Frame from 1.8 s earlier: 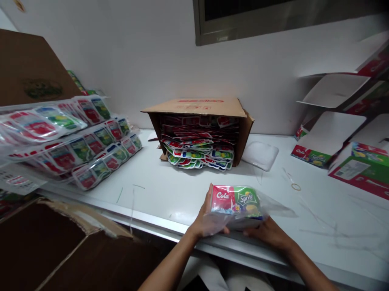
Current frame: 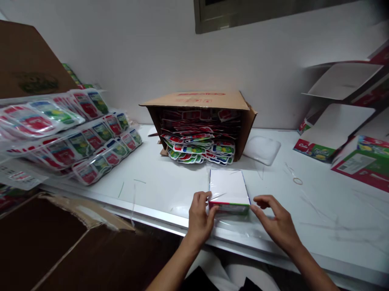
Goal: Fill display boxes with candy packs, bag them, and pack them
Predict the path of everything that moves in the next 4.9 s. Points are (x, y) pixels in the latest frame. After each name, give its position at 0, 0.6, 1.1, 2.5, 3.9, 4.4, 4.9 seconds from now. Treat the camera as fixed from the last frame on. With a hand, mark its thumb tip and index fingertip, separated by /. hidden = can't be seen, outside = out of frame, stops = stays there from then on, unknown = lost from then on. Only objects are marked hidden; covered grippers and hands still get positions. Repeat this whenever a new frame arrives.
closed red and green candy display box: (229, 191) (228, 186) (230, 184) (217, 179) (218, 180) (221, 186) (221, 186)
clear plastic bag: (229, 199) (229, 198) (230, 196) (219, 194) (218, 192) (220, 198) (222, 198)
left hand: (214, 205)/(213, 196) (226, 204)/(222, 191) (228, 203)/(224, 188) (229, 197)/(225, 186) (205, 204)/(203, 194) (198, 215)/(199, 216) (197, 232)/(197, 241)
right hand: (251, 206)/(252, 202) (237, 193)/(237, 198) (237, 200)/(234, 198) (241, 216)/(246, 224) (213, 199)/(210, 196) (221, 221)/(214, 217) (201, 241)/(200, 244)

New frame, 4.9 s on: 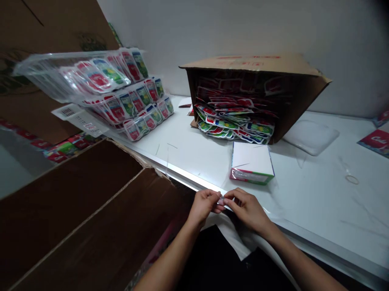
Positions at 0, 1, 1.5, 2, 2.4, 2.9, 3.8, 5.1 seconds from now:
clear plastic bag: (250, 172) (250, 172) (250, 172) (250, 170) (252, 171) (252, 170) (251, 171) (250, 163)
left hand: (224, 192)/(221, 199) (219, 189)/(221, 200) (219, 188)/(237, 185) (229, 193)/(237, 184) (232, 188)/(242, 183) (232, 190)/(243, 183) (229, 187)/(240, 184) (233, 174)/(239, 169)

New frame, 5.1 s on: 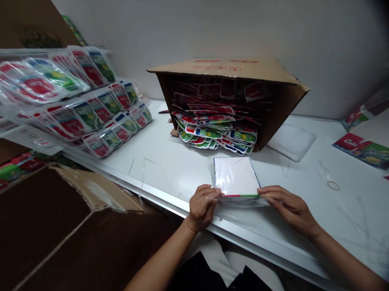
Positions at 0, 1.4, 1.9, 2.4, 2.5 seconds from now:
left hand: (216, 201)/(223, 196) (212, 184)/(210, 198) (199, 186)/(199, 185) (218, 173)/(214, 169) (215, 175)/(217, 171)
right hand: (269, 202)/(261, 200) (256, 185)/(255, 196) (266, 188)/(264, 189) unknown

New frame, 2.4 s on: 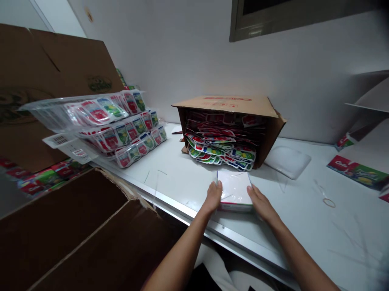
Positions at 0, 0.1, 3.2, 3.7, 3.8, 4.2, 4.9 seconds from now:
closed red and green candy display box: (235, 190) (236, 191) (103, 225) (92, 243) (92, 243) (98, 234) (116, 219)
clear plastic bag: (235, 191) (236, 192) (103, 225) (92, 243) (92, 243) (98, 234) (116, 219)
large brown carton with torn taped flaps: (94, 234) (94, 234) (94, 234) (72, 261) (68, 260) outside outside
left hand: (222, 181)/(219, 180) (219, 182)/(221, 181) (125, 240)/(117, 217) (40, 287)/(45, 277) (48, 274)/(54, 265) (111, 253)/(117, 224) (131, 235)/(138, 213)

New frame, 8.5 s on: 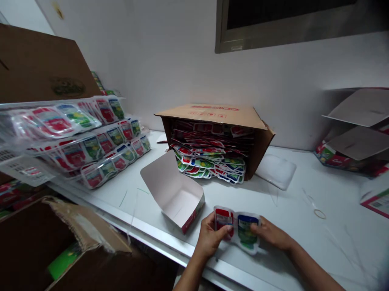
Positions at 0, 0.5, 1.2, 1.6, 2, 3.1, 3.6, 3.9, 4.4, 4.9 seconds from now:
bunch of red and green candy packs: (236, 227) (232, 226) (233, 226) (235, 234) (232, 232) (236, 237) (236, 230) (235, 228) (235, 232) (236, 233)
left hand: (233, 227)/(228, 215) (226, 232)/(225, 234) (231, 230)/(225, 231) (231, 235)/(229, 236) (228, 232)/(218, 212) (233, 239)/(229, 226) (228, 232)/(223, 228) (230, 235)/(216, 206) (229, 234)/(224, 226) (232, 238)/(226, 228)
right hand: (250, 222)/(238, 225) (233, 173)/(233, 170) (246, 219)/(236, 217) (231, 171)/(230, 169) (248, 226)/(234, 233) (232, 179)/(229, 173) (244, 215)/(233, 214) (238, 183)/(233, 176) (246, 207)/(236, 203) (233, 172)/(229, 172)

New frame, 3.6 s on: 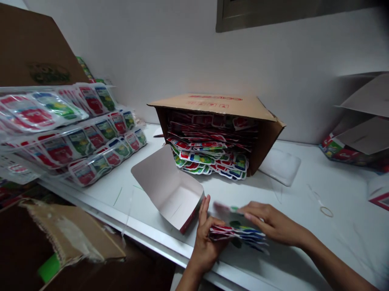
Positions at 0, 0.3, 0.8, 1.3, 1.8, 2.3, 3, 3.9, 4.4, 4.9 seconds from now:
left hand: (230, 235)/(225, 230) (233, 238)/(216, 206) (231, 237)/(225, 228) (235, 243)/(228, 230) (235, 243)/(228, 229) (233, 239)/(225, 226) (233, 240)/(224, 224) (234, 242)/(223, 223) (237, 250)/(224, 221) (234, 245)/(223, 222)
right hand: (248, 217)/(235, 215) (240, 180)/(234, 173) (249, 207)/(238, 202) (235, 168)/(230, 168) (253, 202)/(243, 210) (251, 201)/(241, 199) (244, 188)/(237, 187) (249, 205)/(239, 207) (239, 177)/(228, 173) (251, 199)/(243, 197)

